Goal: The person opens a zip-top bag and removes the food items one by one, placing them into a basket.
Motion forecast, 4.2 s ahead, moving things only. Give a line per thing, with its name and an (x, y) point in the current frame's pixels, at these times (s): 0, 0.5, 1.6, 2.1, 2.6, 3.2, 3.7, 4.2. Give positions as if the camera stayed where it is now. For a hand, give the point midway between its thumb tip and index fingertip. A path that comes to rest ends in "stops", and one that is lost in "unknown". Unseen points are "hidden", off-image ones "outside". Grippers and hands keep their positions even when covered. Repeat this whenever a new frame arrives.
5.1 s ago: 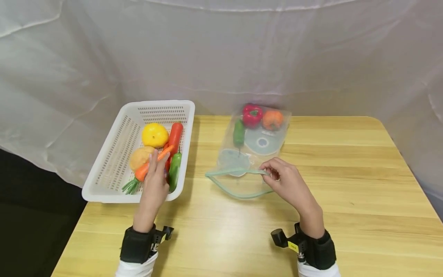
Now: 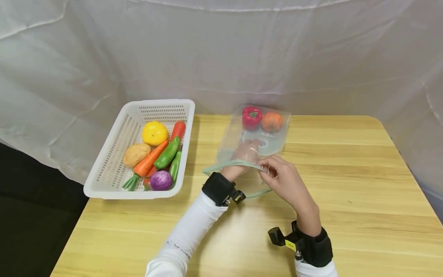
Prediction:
red bell pepper: (252, 118) (252, 118) (257, 129) (252, 138) (254, 169) (181, 167) (152, 151) (147, 155)
left hand: (258, 151) (253, 131) (251, 127) (260, 146) (258, 176) (184, 176) (161, 155) (241, 183)

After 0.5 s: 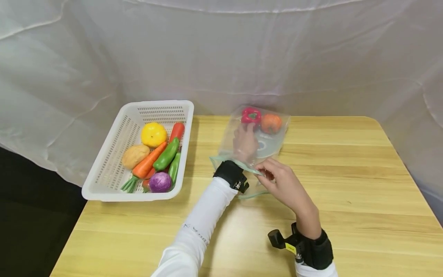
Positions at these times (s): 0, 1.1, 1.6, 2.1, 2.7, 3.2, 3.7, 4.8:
clear zip-top bag with bear print: (251, 151) (251, 150) (247, 153) (249, 152) (249, 153) (249, 153) (249, 151) (239, 173)
red bell pepper: (251, 119) (256, 130) (251, 140) (254, 170) (180, 168) (151, 153) (146, 156) (146, 156)
round red-orange fruit: (271, 123) (271, 123) (271, 123) (271, 123) (271, 123) (271, 123) (271, 123) (271, 141)
left hand: (253, 132) (251, 128) (259, 147) (258, 177) (184, 178) (160, 157) (240, 184) (272, 140)
right hand: (254, 174) (252, 176) (253, 175) (262, 169) (262, 169) (261, 170) (261, 170) (239, 202)

